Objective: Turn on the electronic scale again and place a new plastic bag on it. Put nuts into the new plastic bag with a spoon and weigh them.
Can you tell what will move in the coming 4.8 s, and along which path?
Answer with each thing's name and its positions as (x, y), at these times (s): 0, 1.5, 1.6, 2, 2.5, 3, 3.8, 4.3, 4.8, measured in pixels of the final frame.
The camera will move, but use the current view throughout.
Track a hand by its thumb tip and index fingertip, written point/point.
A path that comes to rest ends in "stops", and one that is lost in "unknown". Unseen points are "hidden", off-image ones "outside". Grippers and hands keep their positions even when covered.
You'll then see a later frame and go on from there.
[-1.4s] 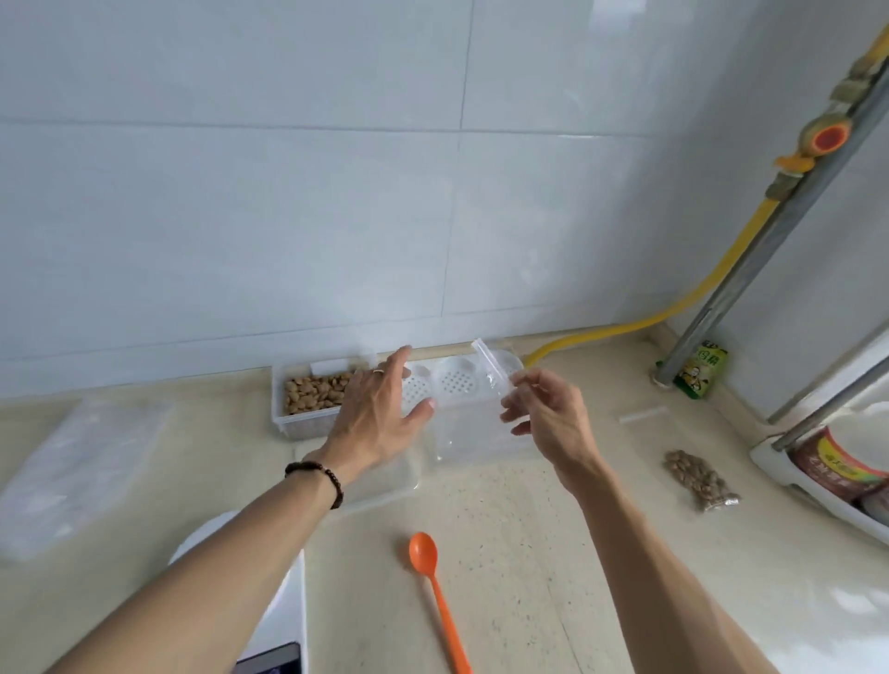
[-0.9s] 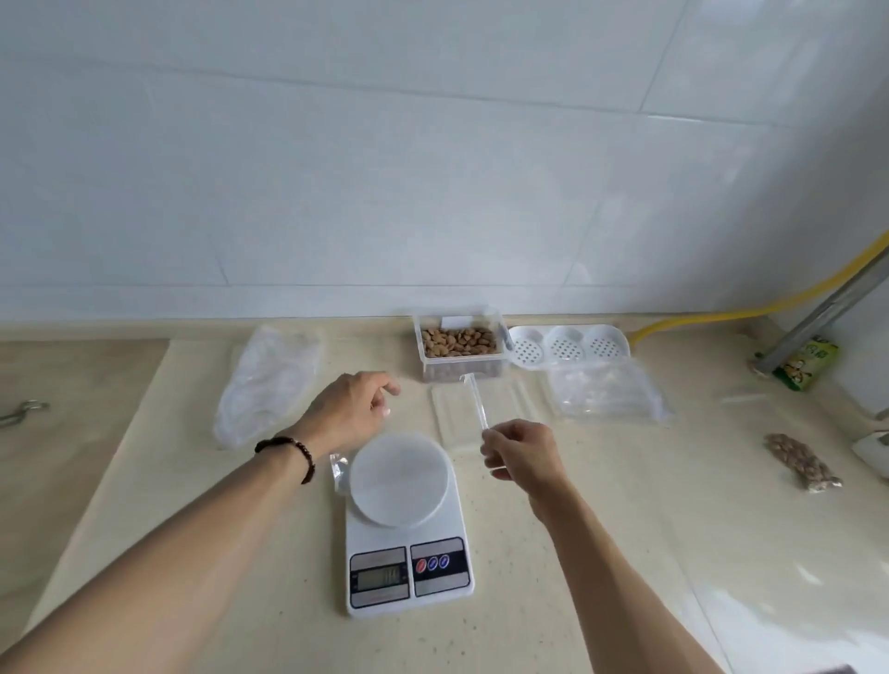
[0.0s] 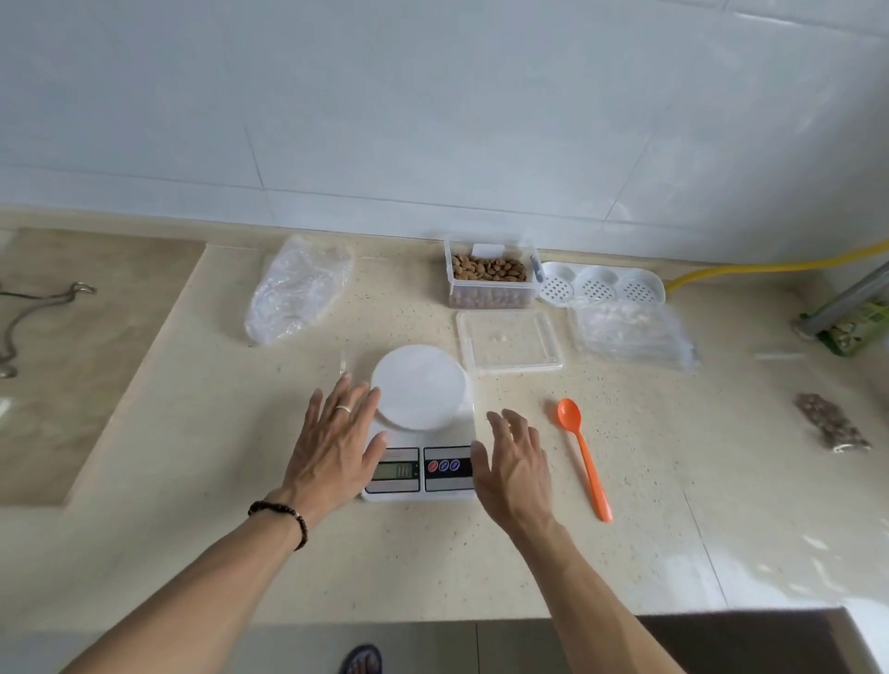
clear zip bag: (406, 382) (406, 382) (406, 382) (406, 382) (412, 366) (444, 347) (464, 292) (475, 282) (481, 265)
orange plastic spoon: (583, 453) (583, 453) (583, 453) (581, 444) (534, 370) (496, 323) (493, 259) (511, 249) (506, 238)
left hand: (382, 430)/(370, 395) (414, 502)/(391, 446) (439, 490)/(416, 431) (500, 434)/(487, 383) (462, 357)/(454, 313) (473, 373)/(455, 293) (491, 317)/(476, 234) (497, 309)/(481, 238) (504, 293)/(497, 219)
right hand: (476, 439)/(492, 411) (482, 493)/(492, 452) (510, 488)/(522, 448) (585, 473)/(589, 469) (526, 381)/(526, 392) (484, 347)/(479, 344) (479, 292)/(477, 288) (484, 267)/(494, 280) (479, 251)/(487, 268)

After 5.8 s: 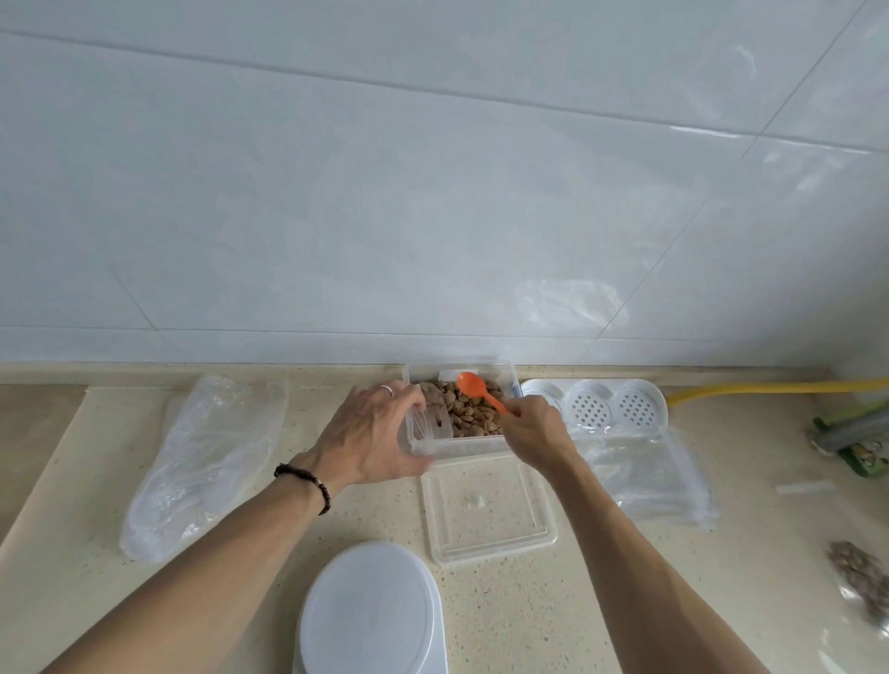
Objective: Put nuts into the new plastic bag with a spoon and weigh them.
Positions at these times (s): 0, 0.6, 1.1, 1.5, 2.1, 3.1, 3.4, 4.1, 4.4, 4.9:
clear zip bag: (421, 425) (404, 420) (418, 408) (436, 404) (426, 406) (426, 403) (436, 408) (412, 404) (407, 401) (433, 402)
orange plastic spoon: (499, 404) (477, 408) (496, 404) (491, 401) (518, 390) (513, 402) (486, 404) (494, 416) (482, 417) (484, 393)
left hand: (438, 462)/(420, 410) (425, 458)/(404, 394) (436, 441)/(411, 380) (457, 430)/(429, 368) (443, 433)/(417, 373) (445, 434)/(420, 371) (458, 430)/(429, 369) (433, 435)/(405, 374) (427, 432)/(400, 372) (454, 424)/(424, 363)
right hand: (510, 414)/(499, 433) (492, 412)/(485, 408) (516, 417)/(512, 415) (509, 401)/(500, 400) (544, 395)/(528, 388) (538, 419)/(529, 410) (505, 404)/(490, 401) (510, 418)/(495, 416) (506, 429)/(497, 421) (510, 395)/(494, 393)

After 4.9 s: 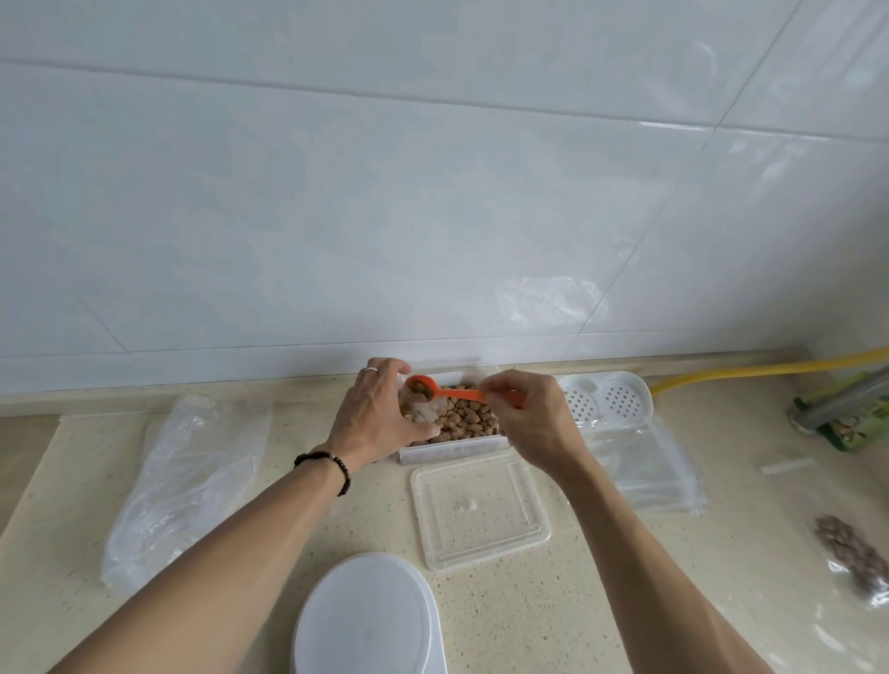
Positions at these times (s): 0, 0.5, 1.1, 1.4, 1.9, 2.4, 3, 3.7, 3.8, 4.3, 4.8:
clear zip bag: (417, 407) (413, 407) (388, 402) (401, 401) (409, 401) (411, 409) (545, 587) (557, 584) (546, 581) (466, 597) (412, 598)
orange plastic spoon: (467, 395) (505, 399) (478, 420) (494, 392) (470, 393) (530, 391) outside outside stops
left hand: (440, 428)/(407, 368) (435, 430)/(407, 374) (409, 425)/(384, 377) (423, 423)/(397, 374) (440, 413)/(407, 364) (448, 422)/(412, 362) (594, 629)/(564, 498) outside/(568, 490) (594, 637)/(552, 494) (465, 560)/(460, 564) (342, 585)/(343, 571)
right hand: (494, 395)/(478, 394) (527, 400)/(509, 399) (500, 432)/(491, 425) (520, 410)/(515, 402) (495, 393)/(478, 387) (561, 415)/(555, 399) outside (608, 564)/(595, 576) (608, 556)/(598, 578) (562, 550)/(563, 543) (498, 594)/(490, 595)

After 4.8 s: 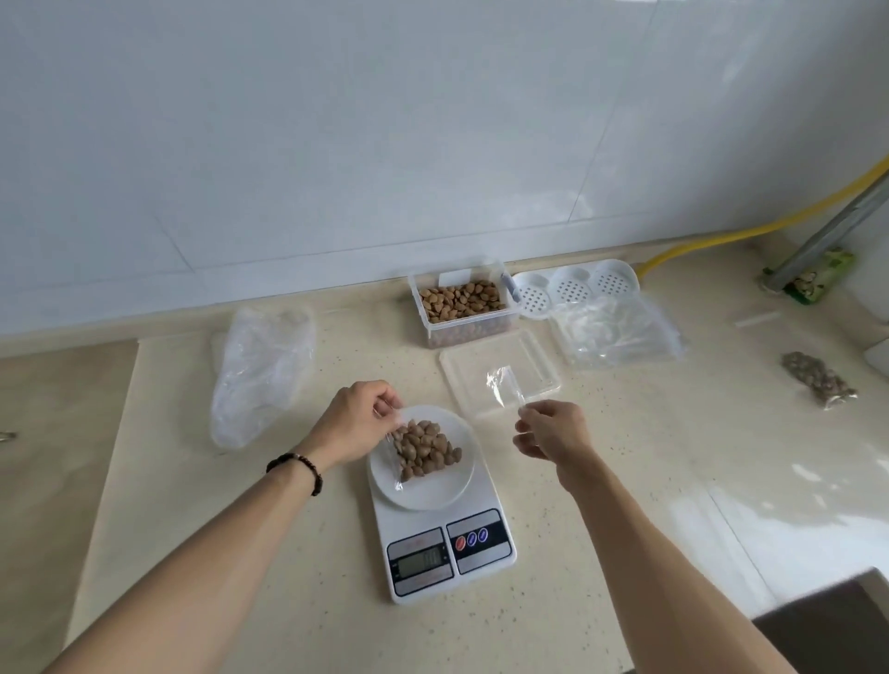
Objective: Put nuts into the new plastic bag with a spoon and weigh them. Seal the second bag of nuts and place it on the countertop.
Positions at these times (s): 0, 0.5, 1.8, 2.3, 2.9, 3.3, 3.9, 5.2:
clear zip bag: (456, 428) (457, 423) (457, 423) (457, 423) (456, 403) (503, 333) (614, 312) (784, 319)
left hand: (401, 416)/(400, 409) (391, 436)/(380, 407) (413, 492)/(386, 435) (490, 403)/(483, 358) (486, 327)/(483, 331) (511, 297)/(508, 306) (605, 247)/(609, 261) (751, 249)/(756, 258)
right hand: (524, 415)/(517, 418) (520, 417)/(528, 389) (495, 457)/(502, 406) (536, 416)/(553, 403) (515, 364)/(512, 354) (540, 300)/(549, 322) (657, 270)/(656, 294) (800, 344)/(801, 336)

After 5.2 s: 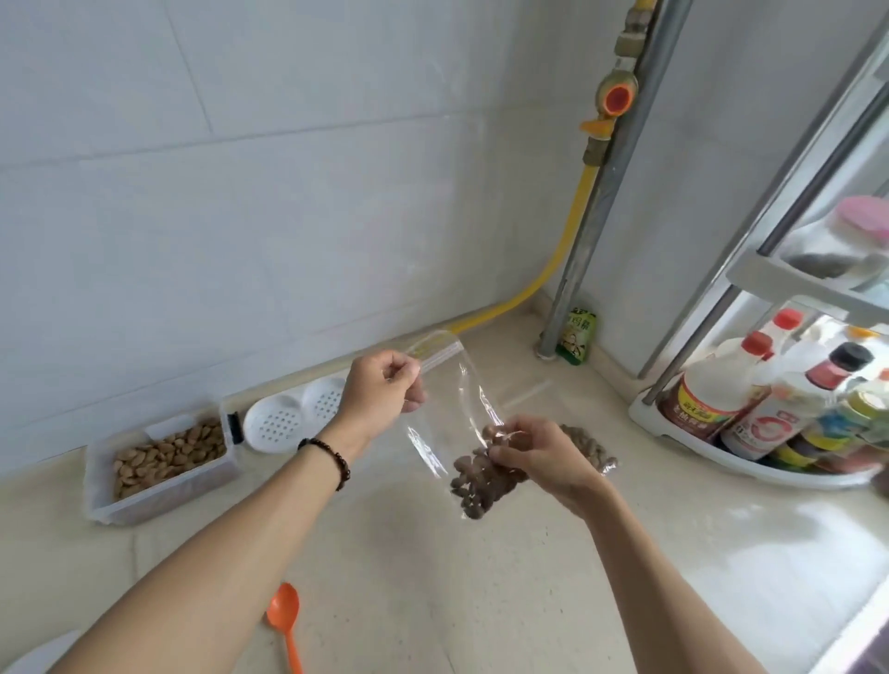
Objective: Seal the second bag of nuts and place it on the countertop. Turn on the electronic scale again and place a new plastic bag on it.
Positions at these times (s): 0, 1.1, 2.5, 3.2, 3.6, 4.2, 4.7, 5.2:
clear zip bag: (463, 434) (515, 465) stops
clear zip bag: hidden hidden (136, 510) outside outside stops
left hand: (412, 366)/(419, 374) (464, 452)/(456, 429) (54, 546)/(69, 515) outside outside outside outside outside
right hand: (490, 456)/(493, 444) (499, 455)/(508, 426) (196, 481)/(197, 463) outside (137, 643)/(173, 613) outside outside outside

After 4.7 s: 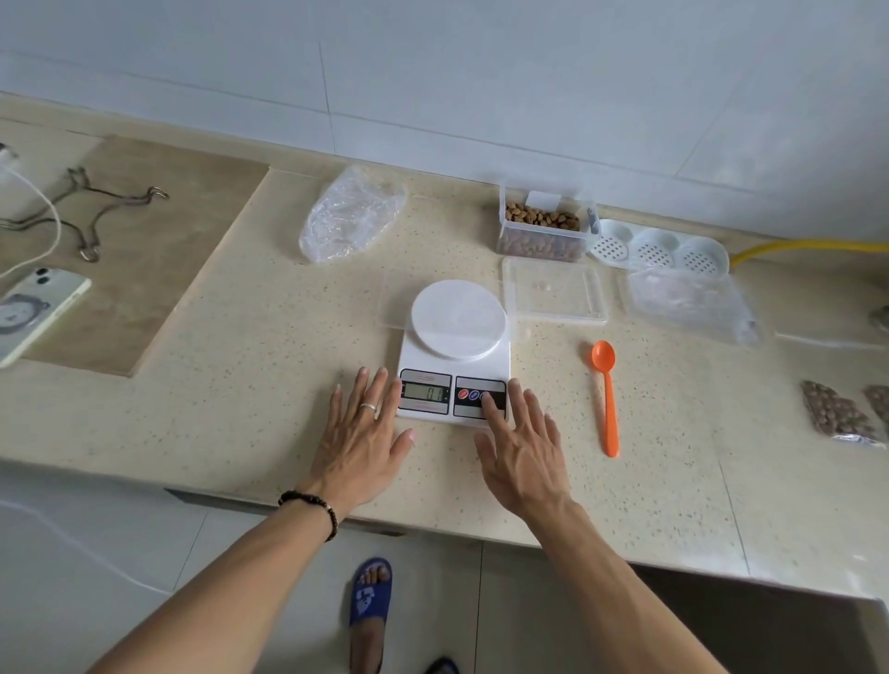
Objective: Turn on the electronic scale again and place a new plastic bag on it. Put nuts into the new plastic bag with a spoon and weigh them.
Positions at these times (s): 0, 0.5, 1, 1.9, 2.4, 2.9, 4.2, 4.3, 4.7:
orange plastic spoon: (608, 393) (608, 393) (607, 385) (567, 306) (536, 236) (541, 224) (554, 226) (562, 222) (564, 191)
clear zip bag: (443, 308) (443, 308) (443, 308) (495, 295) (501, 250) (504, 217) (495, 197) (502, 194) (524, 187)
left hand: (410, 428)/(393, 376) (423, 427)/(405, 373) (489, 370)/(478, 326) (526, 325)/(522, 246) (530, 281)/(509, 202) (523, 241)/(509, 187) (517, 211)/(494, 174) (521, 209)/(499, 171) (546, 195)/(518, 155)
right hand: (481, 430)/(488, 388) (482, 426)/(490, 385) (590, 403)/(604, 399) (549, 288)/(548, 304) (514, 247)/(519, 242) (539, 224)/(530, 234) (579, 225)/(573, 217) (585, 222)/(580, 215) (595, 170)/(580, 167)

